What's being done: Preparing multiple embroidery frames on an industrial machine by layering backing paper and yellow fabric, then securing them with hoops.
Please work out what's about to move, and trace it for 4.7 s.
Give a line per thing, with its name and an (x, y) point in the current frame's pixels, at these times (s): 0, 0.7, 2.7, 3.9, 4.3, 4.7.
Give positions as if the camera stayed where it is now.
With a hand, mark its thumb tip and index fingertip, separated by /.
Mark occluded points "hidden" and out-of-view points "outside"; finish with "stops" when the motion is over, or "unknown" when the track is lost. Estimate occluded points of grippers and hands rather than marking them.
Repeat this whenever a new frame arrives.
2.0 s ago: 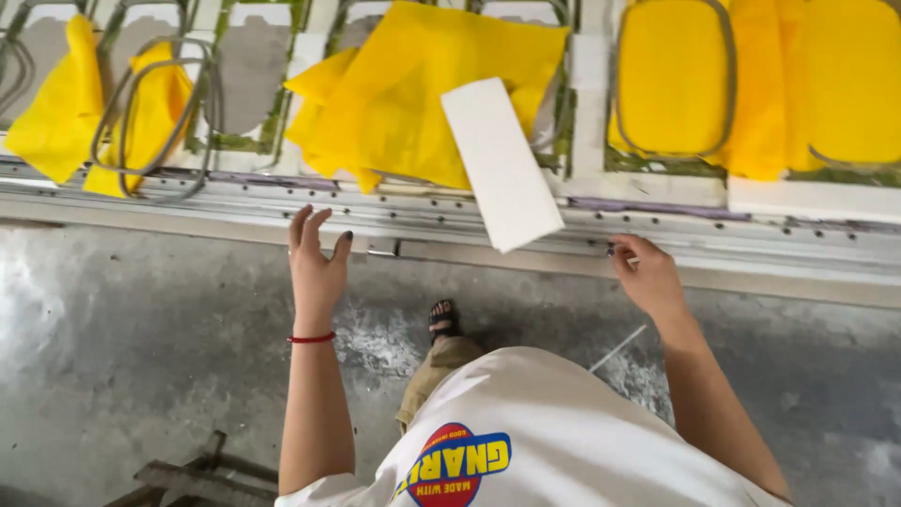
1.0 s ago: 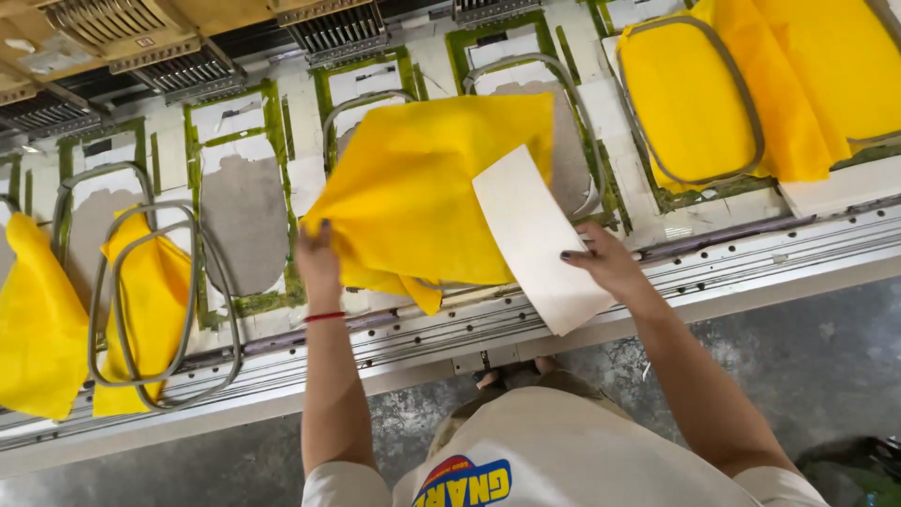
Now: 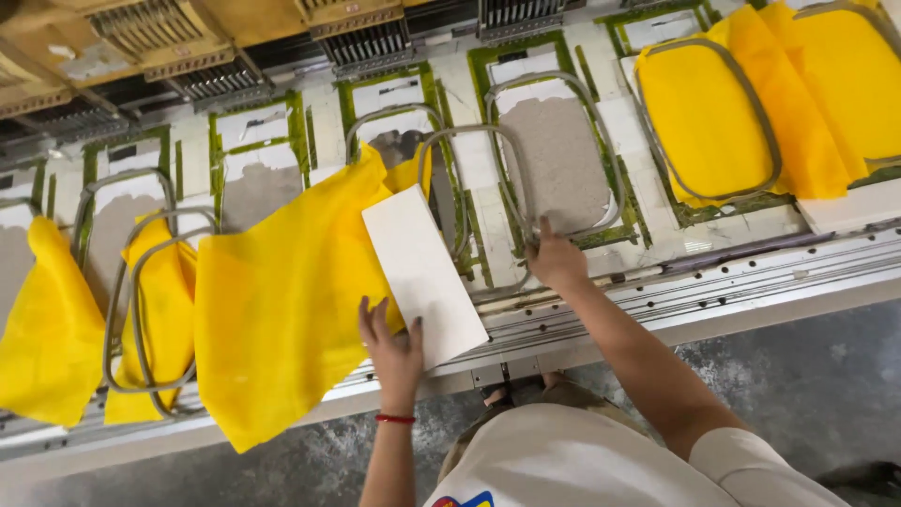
stack of wide white backing sheets: (422, 275) (373, 291) hidden (378, 287) stops
small bunch of white backing sheets: hidden hidden hidden (412, 273) (521, 255) (539, 248)
grey embroidery hoop: (472, 211) (402, 227) (393, 231) stops
left hand: (413, 319)/(381, 298) (371, 325)/(337, 314) unknown
right hand: (524, 249)/(540, 218) (458, 291)/(446, 261) (871, 311)/(846, 297) (494, 307)/(476, 298) (561, 277)/(553, 252) (580, 262)/(580, 255)

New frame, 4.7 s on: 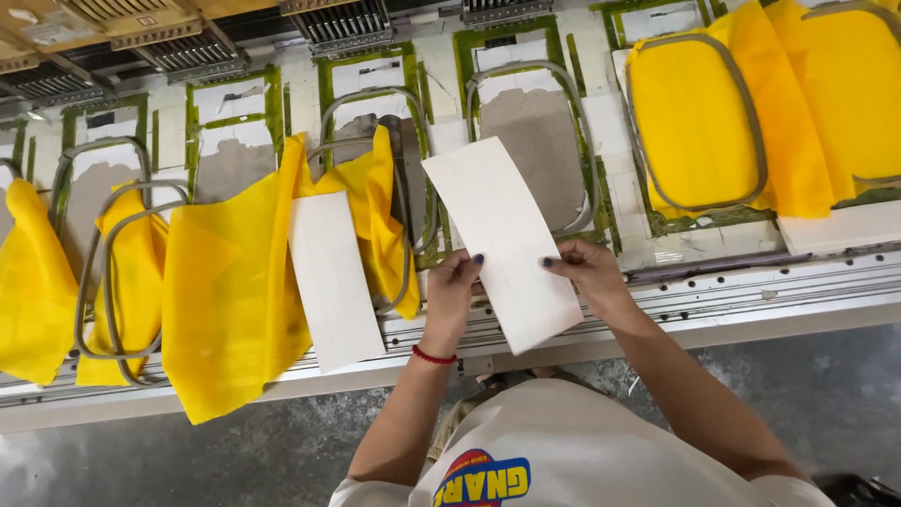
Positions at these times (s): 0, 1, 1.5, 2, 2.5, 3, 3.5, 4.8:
wide white backing sheet: hidden (515, 151) (505, 153) (494, 152) stops
small bunch of white backing sheets: (503, 242) (216, 352) (251, 321) (403, 244) (448, 224) (410, 259) (413, 264) hidden
left hand: (479, 257)/(486, 254) (217, 392)/(211, 382) (251, 363)/(257, 360) (383, 268)/(391, 270) (416, 249)/(422, 246) (387, 280)/(392, 277) (387, 284)/(393, 282) (317, 307)/(304, 310)
right hand: (542, 259)/(544, 251) (537, 163)/(549, 156) (528, 163)/(539, 156) (461, 261)/(463, 245) (506, 244)/(505, 229) (580, 167)/(587, 162) (589, 184)/(593, 171) (356, 305)/(369, 274)

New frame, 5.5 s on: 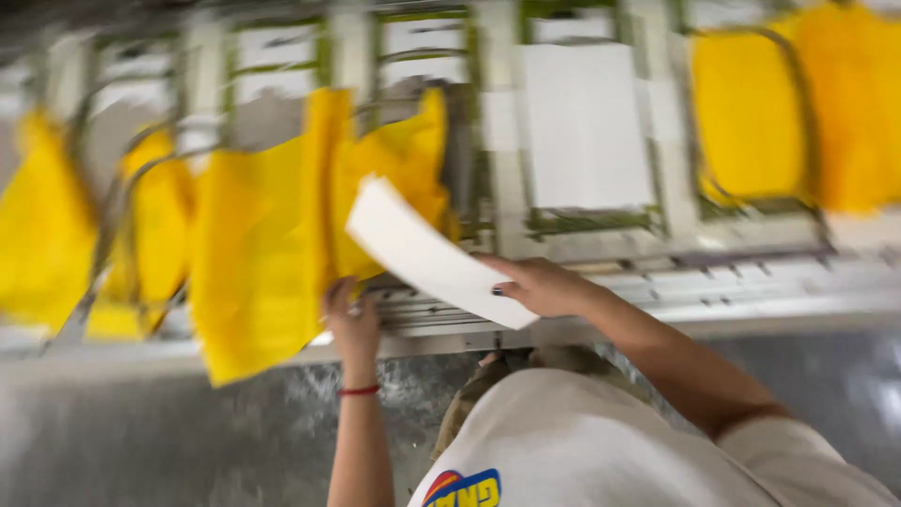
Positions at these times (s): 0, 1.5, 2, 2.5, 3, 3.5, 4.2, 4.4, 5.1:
stack of wide white backing sheets: (429, 258) outside outside outside hidden hidden hidden hidden hidden
stack of narrow white backing strips: (866, 232) (866, 232) (866, 232) (867, 207) outside (760, 219) (799, 242) (789, 249) (777, 259)
narrow white backing strip: hidden hidden hidden hidden hidden hidden (757, 140) (607, 111) (548, 121)
left hand: (369, 300)/(355, 278) (791, 281)/(790, 269) (846, 234)/(853, 205) (797, 220)/(806, 207) (886, 283)/outside (751, 331)/(720, 259) (657, 209)/(662, 198) (569, 177)/(566, 166) (535, 181)/(544, 165)
right hand: (506, 287)/(475, 255) outside outside outside outside (747, 259)/(734, 247) (783, 271)/(800, 266) (798, 270)/(810, 268) (856, 267)/(852, 260)

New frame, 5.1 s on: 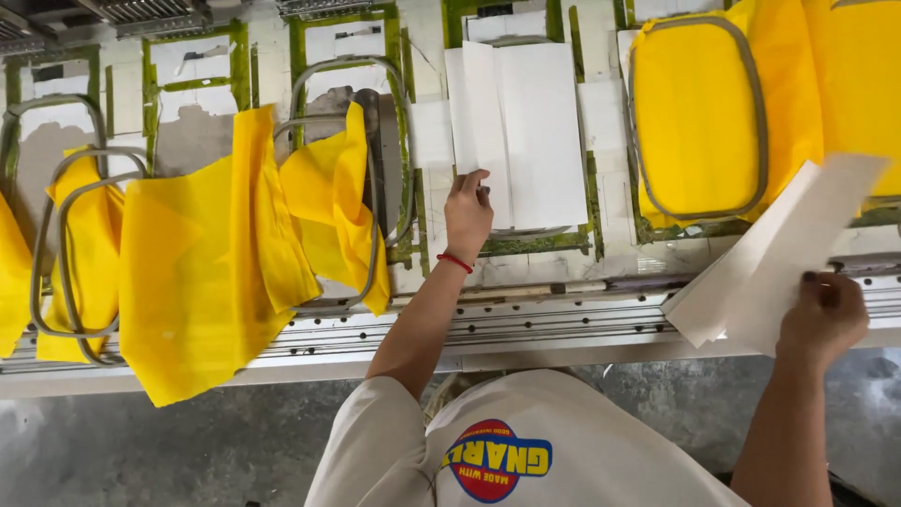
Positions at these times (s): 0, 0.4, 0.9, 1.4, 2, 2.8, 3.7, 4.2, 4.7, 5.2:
smaller yellow fabric piece: (338, 204) (338, 204) (338, 204) (338, 204) (338, 204) (302, 199) (505, 293) (590, 319) (583, 116) (575, 58)
narrow white backing strip: (805, 246) (625, 130) (548, 122) (541, 133) stops
left hand: (480, 190)/(488, 173) (483, 190)/(488, 172) (484, 190)/(483, 175) (451, 218)/(444, 206) (319, 262)/(296, 247) (240, 243)/(236, 235) (426, 211)/(437, 206) (551, 265)/(567, 234) (428, 18)/(411, 20) (409, 67)/(414, 61)
right hand: (814, 283)/(810, 276) (641, 171)/(660, 149) (563, 140)/(563, 132) (563, 163)/(559, 155) (376, 239)/(387, 222) (340, 200)/(355, 192) (627, 266)/(628, 251) (576, 303)/(570, 254) (702, 80)/(725, 16) (697, 91)/(718, 69)

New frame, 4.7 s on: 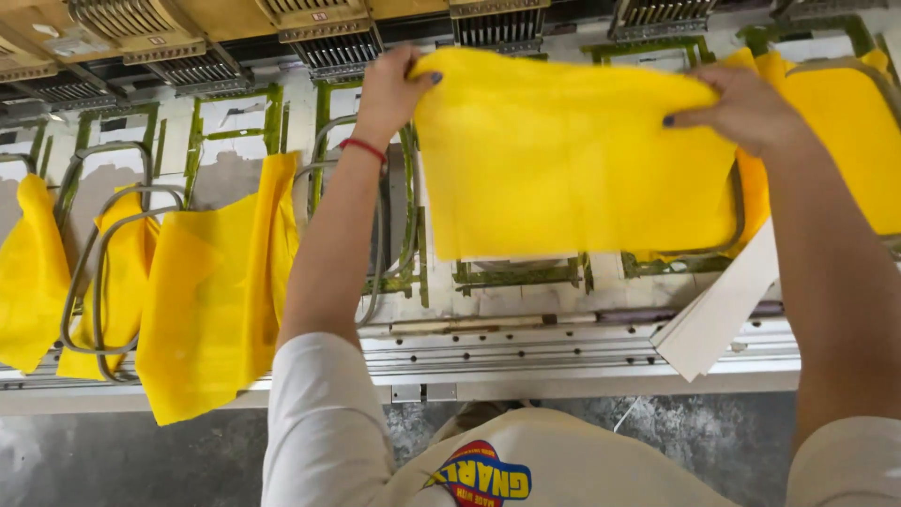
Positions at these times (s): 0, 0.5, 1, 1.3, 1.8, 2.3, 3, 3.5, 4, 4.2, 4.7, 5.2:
smaller yellow fabric piece: (570, 155) (561, 109) (537, 183) (550, 174) (542, 166) (519, 185) stops
grey embroidery hoop: (338, 239) (338, 239) (338, 239) (338, 239) (338, 239) (338, 239) (340, 236) (328, 235) (429, 179) (457, 190) (524, 204) (514, 183)
left hand: (437, 76)/(423, 77) (419, 114)/(423, 108) (446, 128)/(454, 126) (517, 89)/(526, 75) (461, 81)/(473, 64) (450, 116)/(461, 101) (340, 251)/(337, 240) (366, 284)/(363, 282) (461, 298)/(436, 280) (431, 267)/(375, 229) (460, 238)/(448, 214) (461, 204)/(450, 183)
right hand: (667, 122)/(684, 73) (671, 135)/(686, 116) (559, 270)/(537, 253) (595, 243)/(596, 215) (515, 278)/(486, 270) (469, 307)/(459, 283) (609, 271)/(606, 251) (508, 280)/(495, 267) (469, 244)/(458, 212) (542, 243)/(531, 199) (589, 213)/(595, 181) (569, 180)/(571, 155)

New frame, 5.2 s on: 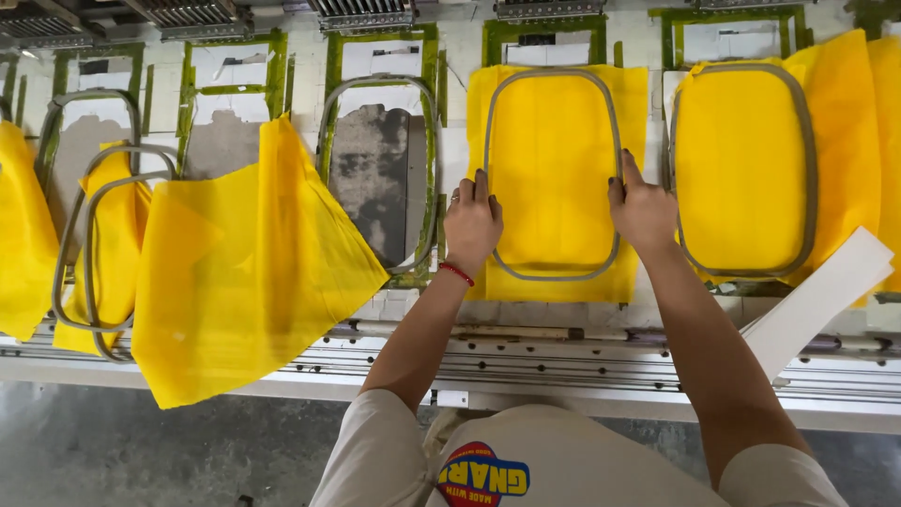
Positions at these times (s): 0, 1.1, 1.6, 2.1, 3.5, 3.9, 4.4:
left hand: (491, 198)/(481, 173) (489, 132)/(489, 106) (492, 140)/(489, 108) (490, 130)/(492, 119) (523, 196)/(495, 169) (541, 206)/(494, 167) (520, 198)/(492, 171)
right hand: (619, 179)/(625, 150) (608, 121)/(606, 94) (604, 126)/(601, 96) (604, 127)/(601, 105) (603, 185)/(619, 155) (585, 186)/(611, 163) (601, 194)/(613, 171)

